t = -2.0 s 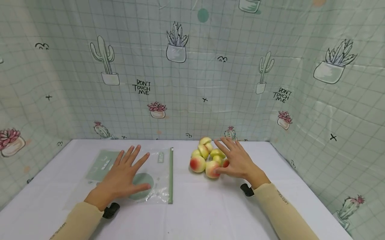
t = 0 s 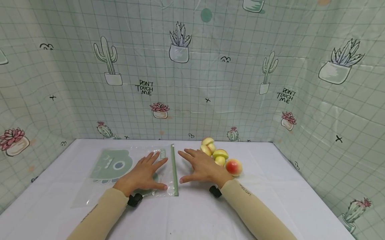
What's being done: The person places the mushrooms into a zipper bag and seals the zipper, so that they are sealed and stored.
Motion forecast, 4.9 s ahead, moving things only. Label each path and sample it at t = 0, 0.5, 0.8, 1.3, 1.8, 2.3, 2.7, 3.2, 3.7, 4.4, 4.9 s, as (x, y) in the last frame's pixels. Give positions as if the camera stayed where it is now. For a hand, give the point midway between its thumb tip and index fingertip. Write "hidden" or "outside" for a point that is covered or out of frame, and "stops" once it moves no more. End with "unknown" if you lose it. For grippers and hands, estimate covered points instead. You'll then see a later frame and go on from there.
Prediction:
clear zipper bag with green print: (129, 172) (129, 172) (127, 173) (123, 175) (122, 175) (122, 175) stops
left hand: (169, 171) (164, 177) unknown
right hand: (181, 165) (179, 167) (176, 169) (171, 172) stops

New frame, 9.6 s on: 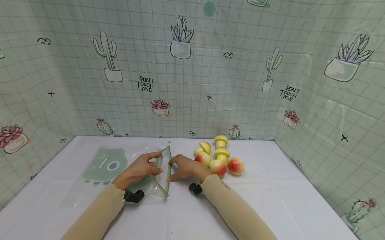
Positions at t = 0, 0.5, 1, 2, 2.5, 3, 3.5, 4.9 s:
right hand: (171, 170) (170, 170) (171, 171) (169, 164) (176, 155) (188, 155) (193, 156) (198, 160)

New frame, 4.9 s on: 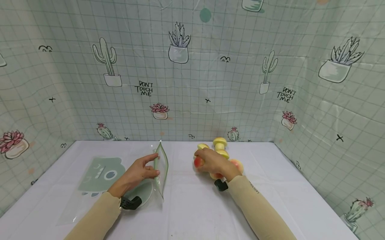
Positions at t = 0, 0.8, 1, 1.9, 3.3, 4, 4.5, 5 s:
red and yellow toy peach: (200, 163) (193, 162) (191, 162) (177, 162) (166, 162) (165, 164) (164, 167) (162, 169)
right hand: (197, 162) (191, 161) (189, 162) (176, 161) (167, 162) (167, 163) stops

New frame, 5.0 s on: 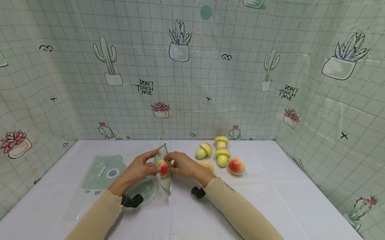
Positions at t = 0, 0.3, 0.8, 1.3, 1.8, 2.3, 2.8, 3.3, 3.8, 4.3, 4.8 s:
red and yellow toy peach: (207, 167) (207, 167) (207, 167) (207, 167) (207, 167) (207, 167) (207, 167) (207, 170) (206, 171) (204, 170) (199, 165)
right hand: (168, 164) (166, 167) (165, 167) (170, 163) (184, 159) (192, 162) (199, 164) (201, 167) (203, 168) (202, 168) (197, 166)

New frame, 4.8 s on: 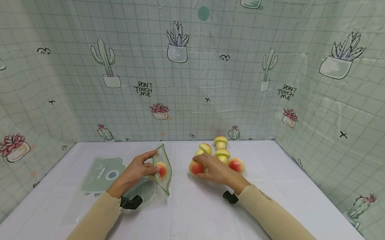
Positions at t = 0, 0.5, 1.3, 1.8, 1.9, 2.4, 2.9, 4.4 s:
red and yellow toy peach: (197, 168) (182, 166) (169, 166) (167, 165) (166, 164) (164, 163) (163, 163) (163, 169)
right hand: (197, 166) (183, 165) (172, 165) (169, 164) (169, 164) (168, 164) (167, 164) (166, 168)

